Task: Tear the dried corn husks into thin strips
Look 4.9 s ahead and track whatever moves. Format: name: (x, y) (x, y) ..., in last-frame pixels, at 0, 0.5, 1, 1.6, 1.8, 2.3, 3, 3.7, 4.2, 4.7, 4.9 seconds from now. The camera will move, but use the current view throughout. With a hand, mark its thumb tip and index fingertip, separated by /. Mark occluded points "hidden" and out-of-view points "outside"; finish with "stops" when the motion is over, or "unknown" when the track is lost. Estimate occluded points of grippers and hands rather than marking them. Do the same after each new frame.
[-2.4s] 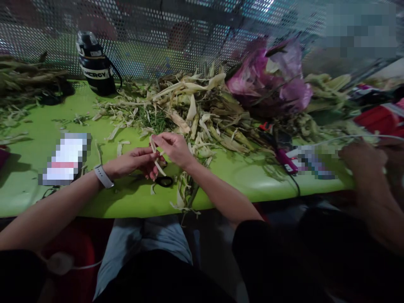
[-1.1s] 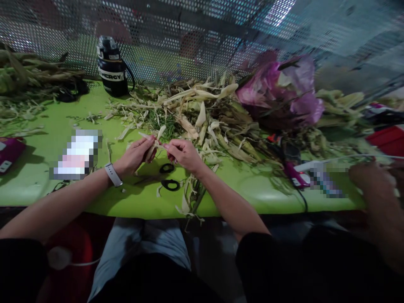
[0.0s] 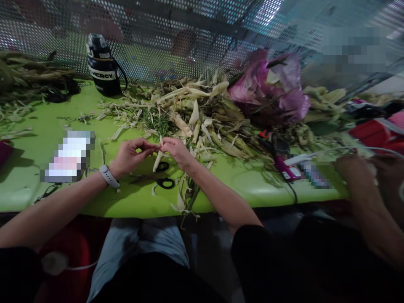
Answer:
small tied bunch of corn husk strips: (160, 151) (161, 152) (161, 156) (156, 139) (155, 138) (158, 142) (154, 140) (154, 139) (153, 143) stops
left hand: (157, 151)/(157, 149) (157, 152)/(157, 151) (157, 152)/(155, 151) (150, 139)/(145, 138) (148, 138)/(144, 136) (157, 156)/(158, 140) (153, 143)/(153, 144) (157, 148)/(158, 142) (148, 134)/(158, 144) (149, 138)/(156, 138) (151, 141)/(153, 141)
right hand: (159, 148)/(162, 150) (160, 148)/(160, 151) (161, 149)/(165, 153) (173, 137)/(164, 134) (169, 139)/(162, 136) (155, 150)/(156, 147) (153, 147)/(154, 147) (156, 145)/(156, 144) (155, 147)/(154, 148) (155, 146)/(156, 151) (157, 144)/(157, 142)

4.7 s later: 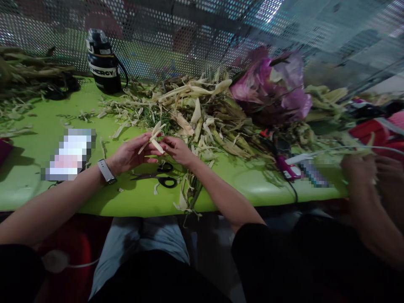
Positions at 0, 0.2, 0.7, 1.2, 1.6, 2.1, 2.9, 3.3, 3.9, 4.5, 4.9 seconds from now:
small tied bunch of corn husk strips: (154, 140) (153, 141) (157, 147) (159, 147) (161, 158) (159, 140) (151, 138) (153, 140) (153, 143) (147, 151) (147, 151)
left hand: (151, 136)/(158, 136) (153, 140)/(155, 139) (162, 150)/(163, 152) (160, 149)/(165, 150) (163, 159)/(166, 159) (157, 146)/(159, 142) (152, 139)/(152, 134) (154, 140)/(157, 140) (157, 145)/(157, 142) (155, 152)/(153, 155) (154, 152)/(152, 157)
right hand: (157, 145)/(158, 150) (159, 142)/(158, 141) (160, 137)/(163, 143) (162, 138)/(159, 130) (157, 147)/(155, 147) (173, 130)/(171, 134) (151, 151)/(155, 157) (156, 145)/(156, 144) (157, 147)/(156, 149) (155, 149)/(155, 151) (154, 150)/(155, 151)

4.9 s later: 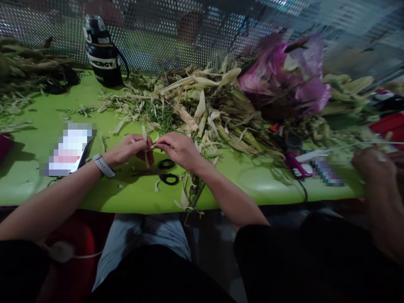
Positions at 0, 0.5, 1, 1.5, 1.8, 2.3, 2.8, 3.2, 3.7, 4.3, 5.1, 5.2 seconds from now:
small tied bunch of corn husk strips: (147, 147) (146, 147) (146, 147) (155, 135) (153, 139) (156, 141) (155, 141) (155, 135) (155, 127) (155, 136) (163, 146) (164, 146)
left hand: (154, 148)/(153, 153) (150, 149)/(148, 155) (152, 152)/(149, 158) (159, 140)/(161, 137) (159, 143)/(159, 142) (160, 146)/(163, 142) (157, 142)/(158, 142) (156, 140)/(156, 135) (153, 140)/(150, 121) (154, 144)/(159, 131) (163, 153)/(170, 146) (163, 152)/(169, 146)
right hand: (155, 146)/(155, 147) (156, 145)/(157, 146) (155, 145)/(158, 146) (166, 136)/(168, 140) (161, 136)/(163, 137) (163, 134)/(164, 137) (161, 136)/(163, 133) (159, 138)/(164, 113) (160, 137)/(157, 132) (161, 143)/(155, 141) (158, 137)/(164, 142) (158, 138)/(164, 143)

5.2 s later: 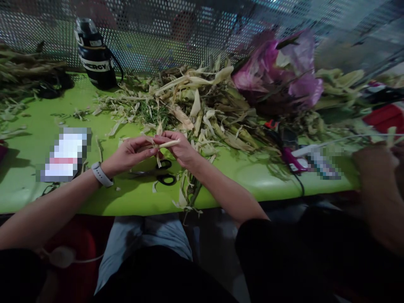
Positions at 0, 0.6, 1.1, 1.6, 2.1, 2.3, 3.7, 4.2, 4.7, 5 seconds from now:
small tied bunch of corn husk strips: (159, 147) (156, 157) (155, 158) (157, 148) (151, 146) (146, 132) (148, 144) (147, 153) stops
left hand: (159, 153)/(164, 147) (159, 165)/(162, 161) (158, 169)/(160, 164) (158, 158)/(162, 146) (155, 150)/(157, 146) (145, 135)/(147, 130) (147, 145)/(151, 140) (151, 160)/(156, 151) (135, 127)/(135, 139) (139, 128)/(139, 122)
right hand: (153, 139)/(159, 144) (150, 143)/(158, 148) (150, 142)/(157, 148) (152, 140)/(158, 145) (155, 133)/(160, 144) (167, 118)/(169, 134) (146, 151)/(150, 155) (175, 116)/(175, 124) (150, 121)/(150, 123) (147, 120)/(146, 121)

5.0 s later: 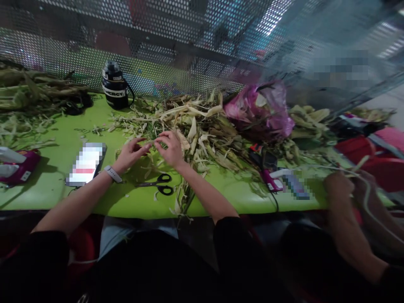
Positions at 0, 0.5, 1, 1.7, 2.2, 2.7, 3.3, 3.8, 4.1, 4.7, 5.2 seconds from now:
long wide pale corn husk: hidden (195, 107) (195, 107) (195, 107) (195, 107) (195, 107) (173, 88) (187, 78) (178, 78) (187, 111) (158, 138)
short pointed pale corn husk: (193, 130) (193, 130) (193, 130) (193, 130) (196, 122) (197, 132) hidden hidden hidden hidden hidden
left hand: (150, 148)/(149, 142) (141, 140)/(142, 143) (147, 148)/(146, 150) (135, 135)/(130, 129) (137, 139)/(133, 129) (140, 140)/(137, 132) (139, 141)/(139, 136) (144, 137)/(140, 125) (170, 128)/(166, 103) (166, 103)/(159, 97) (163, 144)/(157, 138)
right hand: (156, 142)/(155, 142) (163, 148)/(159, 147) (156, 146)/(153, 147) (188, 131)/(184, 129) (193, 130)/(196, 128) (222, 111)/(221, 108) (185, 98)/(183, 102) (179, 96)/(179, 102) (165, 104)/(168, 109) (181, 125)/(183, 131) (162, 146)/(163, 149)

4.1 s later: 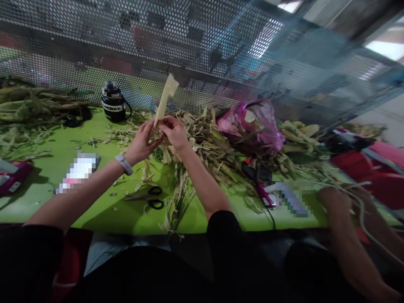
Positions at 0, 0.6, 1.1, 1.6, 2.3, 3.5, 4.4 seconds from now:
long wide pale corn husk: (164, 100) (173, 128) (147, 152) (150, 163) (149, 165) (150, 161) (151, 164)
left hand: (161, 142)/(158, 119) (158, 119)/(153, 113) (153, 157)/(149, 151) (152, 169)/(151, 161) (152, 164)/(144, 157) (150, 165)/(149, 159) (151, 168)/(152, 167)
right hand: (156, 120)/(159, 124) (171, 140)/(174, 145) (153, 159)/(155, 162) (150, 164)/(154, 167) (152, 166)/(155, 170) (152, 164)/(156, 168) (152, 171)/(157, 172)

